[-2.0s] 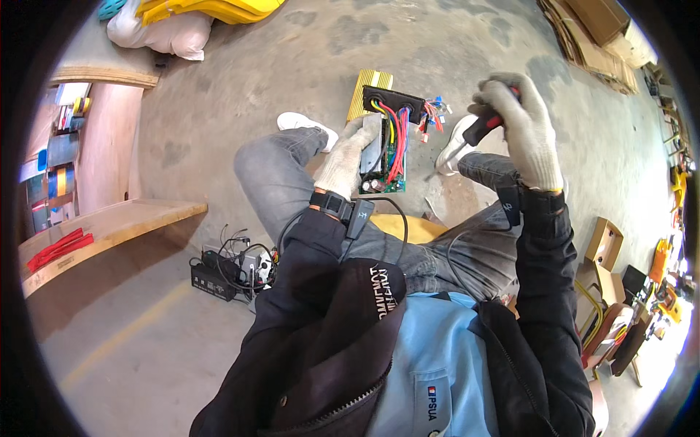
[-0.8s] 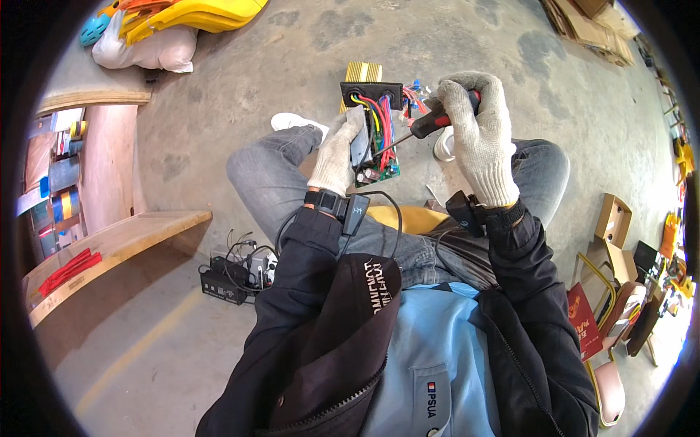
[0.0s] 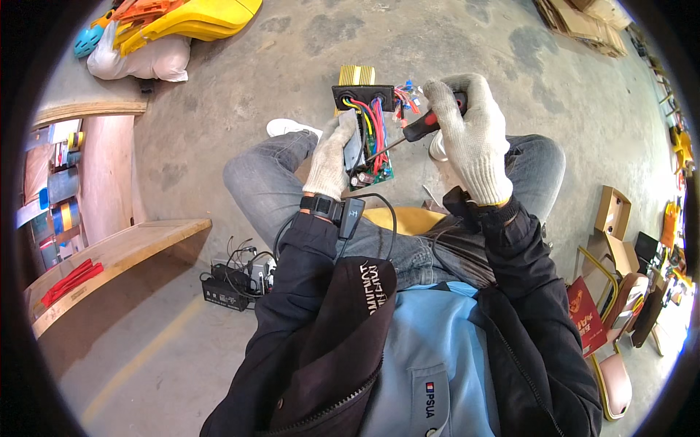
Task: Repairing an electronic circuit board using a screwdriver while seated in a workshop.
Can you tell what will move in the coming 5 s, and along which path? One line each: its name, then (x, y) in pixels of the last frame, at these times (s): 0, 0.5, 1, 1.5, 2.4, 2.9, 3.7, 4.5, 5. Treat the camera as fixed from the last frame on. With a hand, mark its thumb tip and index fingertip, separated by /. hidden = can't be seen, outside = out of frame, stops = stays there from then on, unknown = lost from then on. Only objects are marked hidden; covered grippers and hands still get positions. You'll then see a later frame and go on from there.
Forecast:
green circuit board with colored wires: (366, 140) (372, 138) (353, 144) (351, 143) (372, 138) (372, 133) (373, 131) (365, 138) (365, 134)
red and black screwdriver: (415, 131) (428, 137) (415, 143) (417, 141) (435, 145) (429, 138) (444, 143) (426, 131) (427, 129)
left hand: (344, 115)/(358, 114) (353, 120)/(362, 116) (333, 118)/(345, 124) (334, 120)/(345, 125) (361, 119)/(368, 120) (357, 114)/(369, 114) (340, 131)/(350, 125) (347, 114)/(356, 113) (348, 112)/(358, 113)
right hand: (433, 85)/(449, 85) (444, 109)/(453, 108) (425, 121)/(440, 119) (425, 129)/(433, 119) (461, 125)/(461, 121) (462, 127)/(454, 116) (454, 108)/(451, 115) (455, 115)/(454, 100) (458, 113)/(453, 99)

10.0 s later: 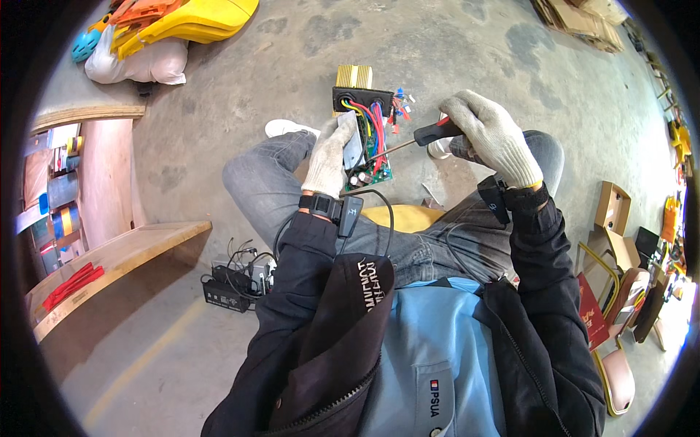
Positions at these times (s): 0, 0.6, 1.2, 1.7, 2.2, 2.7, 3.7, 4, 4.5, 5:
green circuit board with colored wires: (365, 139) (364, 140) (365, 139) (365, 138) (364, 138) (362, 140) (365, 142) (368, 144) (367, 137) (346, 122)
red and black screwdriver: (425, 135) (425, 135) (425, 135) (424, 132) (422, 129) (472, 100) (464, 120) (469, 122) (460, 71) (425, 116)
left hand: (351, 120)/(358, 116) (350, 118)/(357, 117) (349, 118)/(356, 115) (351, 117)/(357, 114) (350, 120)/(356, 115) (349, 117)/(357, 116) (348, 124)/(354, 123) (352, 127)/(353, 127) (352, 120)/(353, 120) (325, 108)/(322, 107)
right hand: (448, 118)/(449, 105) (456, 117)/(447, 103) (454, 118)/(450, 106) (452, 114)/(447, 98) (453, 115)/(449, 99) (501, 89)/(495, 80) (471, 111)/(480, 111) (473, 111)/(483, 112) (473, 76)/(460, 86) (403, 121)/(408, 132)

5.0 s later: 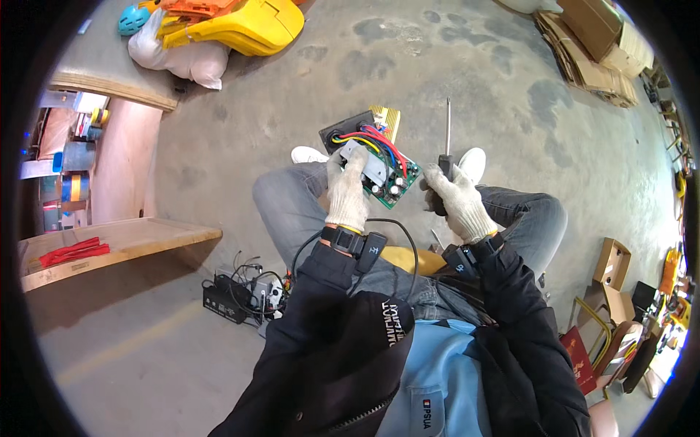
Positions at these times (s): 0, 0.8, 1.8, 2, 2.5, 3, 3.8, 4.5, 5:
green circuit board with colored wires: (374, 162) (394, 157) (424, 200) (420, 200) (403, 183) (392, 176) stops
red and black screwdriver: (445, 166) (447, 166) (453, 150) (443, 147) (452, 144) (475, 155) (454, 199) (445, 201) (445, 201)
left hand: (357, 145)/(354, 144) (378, 152)/(387, 144) (432, 217)/(427, 170) (432, 212)/(428, 167) (407, 189)/(408, 165) (398, 177)/(396, 162) (397, 176)/(395, 159) (399, 178)/(399, 162) (398, 177)/(396, 154)
right hand: (426, 168)/(428, 178) (421, 174)/(427, 168) (448, 167)/(447, 173) (440, 166)/(436, 170) (455, 151)/(447, 156) (492, 176)/(491, 158) (475, 206)/(484, 185) (463, 203)/(477, 183) (466, 194)/(481, 181)

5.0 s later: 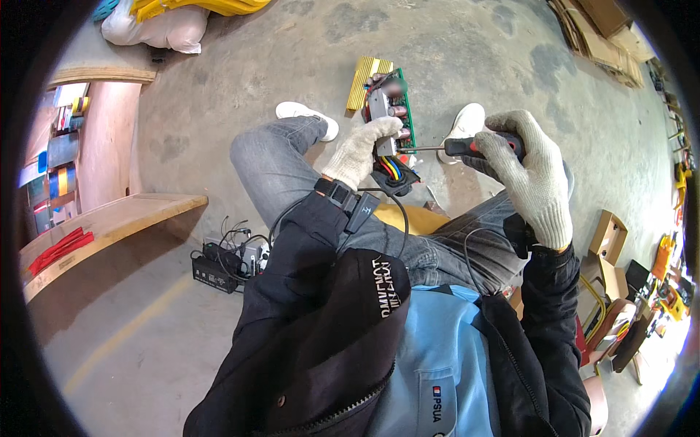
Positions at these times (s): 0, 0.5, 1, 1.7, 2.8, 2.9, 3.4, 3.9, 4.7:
green circuit board with colored wires: (389, 119) (371, 106) (346, 94) (372, 112) (392, 126) (393, 127) (392, 132) (402, 146) (398, 144)
red and black screwdriver: (456, 147) (477, 166) (468, 224) (490, 141) (469, 156) (471, 157) (470, 158) (470, 161) (458, 166)
left hand: (398, 124)/(394, 101) (378, 107)/(373, 87) (340, 80)/(338, 73) (373, 109)/(375, 97) (398, 127)/(400, 104) (400, 129)/(402, 104) (402, 133)/(405, 112) (408, 152)/(418, 126) (403, 148)/(412, 126)
right hand: (482, 141)/(496, 128) (517, 170)/(526, 147) (492, 210)/(499, 197) (526, 148)/(522, 136) (502, 157)/(504, 143) (503, 157)/(505, 145) (503, 156)/(504, 145) (501, 158)/(502, 148) (486, 162)/(485, 153)

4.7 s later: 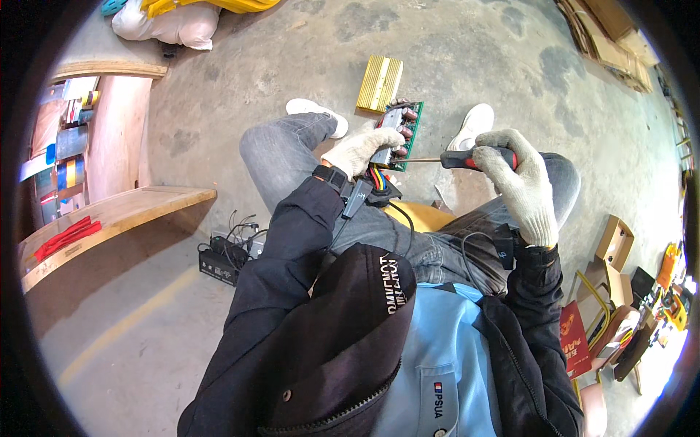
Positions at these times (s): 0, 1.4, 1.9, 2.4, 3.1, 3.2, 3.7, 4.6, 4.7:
green circuit board with colored wires: (396, 139) (371, 141) (364, 139) (370, 137) (366, 135) stops
red and black screwdriver: (453, 160) (437, 149) (437, 146) (436, 145) (438, 144) (438, 144) (434, 143) (432, 143) (429, 142)
left hand: (401, 143)/(410, 122) (375, 123)/(372, 122) (369, 120)/(368, 117) (369, 102)/(377, 112) (366, 103)/(374, 105) (366, 103)/(375, 106) (365, 103)/(372, 105) (363, 102)/(369, 104) (358, 103)/(366, 105)
right hand: (481, 155)/(482, 146) (428, 148)/(445, 151) (424, 149)/(442, 146) (420, 150)/(439, 146) (420, 150)/(440, 146) (422, 149)/(441, 146) (417, 150)/(437, 145) stops

